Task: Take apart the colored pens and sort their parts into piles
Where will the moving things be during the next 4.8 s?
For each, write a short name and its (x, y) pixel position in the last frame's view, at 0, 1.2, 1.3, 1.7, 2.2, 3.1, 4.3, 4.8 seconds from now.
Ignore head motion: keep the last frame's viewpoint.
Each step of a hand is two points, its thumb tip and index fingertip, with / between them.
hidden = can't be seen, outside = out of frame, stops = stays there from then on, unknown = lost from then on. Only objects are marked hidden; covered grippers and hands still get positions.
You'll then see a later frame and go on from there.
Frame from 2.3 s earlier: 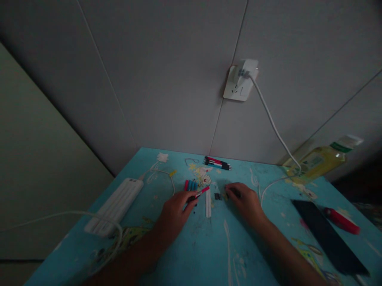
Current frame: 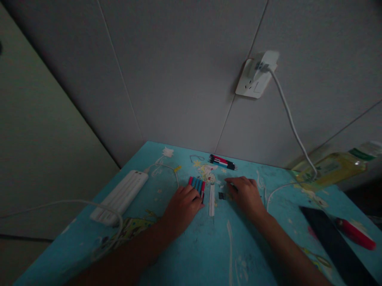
blue pen barrel: (221, 165) (221, 165) (221, 164) (218, 176) (217, 211) (216, 210) (215, 210) (214, 209)
black rubber pen grip: hidden hidden hidden (231, 182) (228, 212) (227, 211) stops
small metal pen tip: hidden hidden hidden hidden hidden hidden (237, 211) (259, 197)
left hand: (203, 206)/(201, 205) (199, 201)/(204, 197) (199, 201)/(205, 195) (199, 198)/(207, 186) (203, 213)/(208, 207) (203, 211)/(203, 212) stops
right hand: (230, 185)/(226, 182) (233, 170)/(233, 169) (234, 169)/(233, 169) (237, 185)/(235, 184) (236, 209)/(237, 224) (239, 211)/(234, 218) (240, 211)/(234, 213) (262, 201)/(259, 199)

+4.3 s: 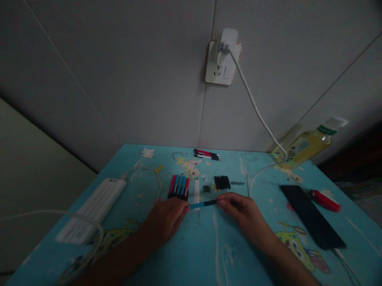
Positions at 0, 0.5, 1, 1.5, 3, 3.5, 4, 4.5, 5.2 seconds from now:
blue pen barrel: (198, 205) (197, 204) (198, 206) (197, 205) (199, 212) stops
black rubber pen grip: (210, 203) (210, 201) (210, 203) (210, 202) (212, 211) (212, 212) (212, 210) (214, 212) (213, 213)
small metal pen tip: (218, 202) (242, 184) (245, 184) (247, 183) (244, 186) stops
left hand: (186, 209)/(188, 209) (187, 208)/(188, 208) (187, 209)/(188, 209) (188, 208)/(188, 209) (192, 214)/(192, 211) (192, 216)/(193, 215) (192, 215)/(190, 217) stops
right hand: (222, 201)/(217, 204) (244, 187)/(242, 185) (249, 188)/(245, 184) (246, 187)/(245, 180) (213, 215)/(211, 213) (213, 216)/(213, 217) (210, 218)/(206, 205) (211, 217)/(210, 213) (210, 219)/(209, 211)

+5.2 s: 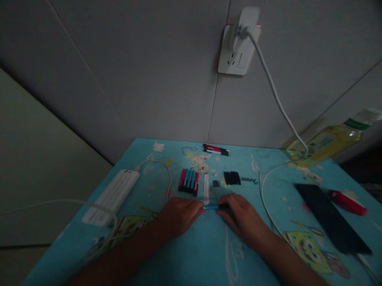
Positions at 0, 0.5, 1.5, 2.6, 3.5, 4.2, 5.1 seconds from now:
blue pen barrel: (210, 207) (209, 205) (209, 219) (210, 211) (208, 204) stops
black rubber pen grip: (223, 207) (226, 204) hidden (242, 201) (231, 188) (229, 191) (234, 183)
white ink refill: hidden hidden (212, 209) (215, 201) (203, 192) stops
left hand: (203, 209)/(201, 209) (202, 208)/(200, 207) (209, 226)/(205, 216) (206, 217)/(207, 209) (204, 210)/(204, 204) stops
right hand: (220, 213)/(219, 204) (223, 210)/(219, 205) (221, 215)/(212, 209) (232, 200)/(228, 202) (228, 187)/(226, 184) (227, 189)/(224, 184) (231, 185)/(231, 178)

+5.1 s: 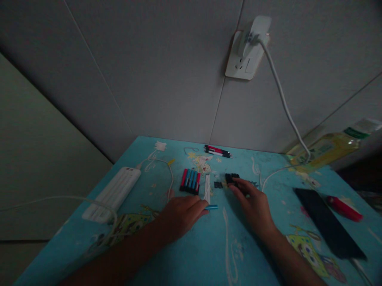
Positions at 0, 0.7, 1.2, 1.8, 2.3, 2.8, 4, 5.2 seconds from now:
black rubber pen grip: (235, 185) (228, 180) (226, 176) (227, 175) (223, 177) (225, 178) (225, 178) (223, 176)
right hand: (232, 187)/(232, 180) (233, 186)/(229, 177) (227, 187)/(220, 180) (229, 186)/(224, 179) (230, 186)/(226, 179) (229, 187)/(226, 179) (234, 186)/(231, 179) (237, 185)/(234, 180)

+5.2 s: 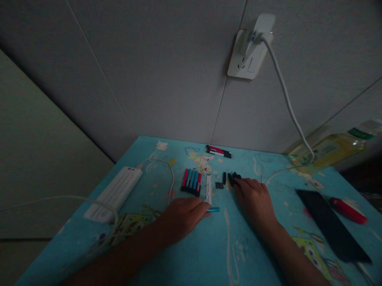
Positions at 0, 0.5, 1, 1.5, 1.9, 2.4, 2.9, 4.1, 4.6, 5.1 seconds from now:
blue pen barrel: (213, 210) (213, 209) (212, 210) (213, 210) (213, 210) (213, 209) (209, 203) (210, 203) (222, 194) (220, 196)
white ink refill: (207, 195) (207, 195) (207, 195) (208, 195) (207, 195) (207, 194) (205, 189) stops
left hand: (209, 215)/(208, 209) (209, 215)/(208, 209) (208, 215)/(208, 210) (209, 215)/(208, 209) (209, 216)/(208, 211) (208, 215)/(208, 209) (205, 208)/(207, 201) (206, 210)/(210, 193) (199, 205)/(208, 197) (201, 206)/(207, 202)
right hand: (238, 186)/(236, 180) (243, 184)/(239, 179) (241, 184)/(238, 180) (238, 185)/(235, 181) (233, 189)/(225, 182) (232, 189)/(225, 181) (231, 189)/(225, 181) (225, 203)/(220, 200) (238, 197)/(234, 194) (235, 200)/(232, 197)

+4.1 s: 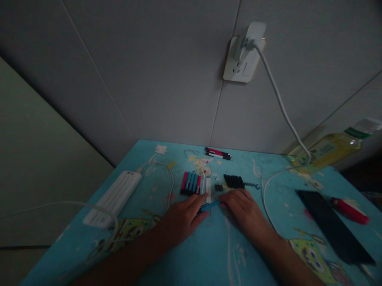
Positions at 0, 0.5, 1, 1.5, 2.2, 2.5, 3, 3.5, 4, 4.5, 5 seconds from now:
blue pen barrel: (209, 206) (221, 197) (220, 198) (216, 201) (206, 210) (201, 206) (189, 181) (180, 175) stops
left hand: (206, 213)/(209, 196) (198, 209)/(207, 200) (200, 209)/(207, 205) (203, 210)/(205, 209) (204, 215)/(211, 206) (199, 210)/(206, 202) (188, 191)/(193, 181) (178, 186)/(180, 180) (178, 190)/(180, 187) (175, 191)/(182, 186) (175, 191)/(182, 190)
right hand: (224, 206)/(219, 203) (237, 199)/(234, 196) (234, 202)/(231, 199) (231, 204)/(227, 201) (213, 220)/(208, 214) (218, 221)/(216, 217) (217, 224)/(215, 222) (216, 221)/(213, 222) (229, 206)/(225, 206) (238, 193)/(233, 191) (226, 172)/(223, 168)

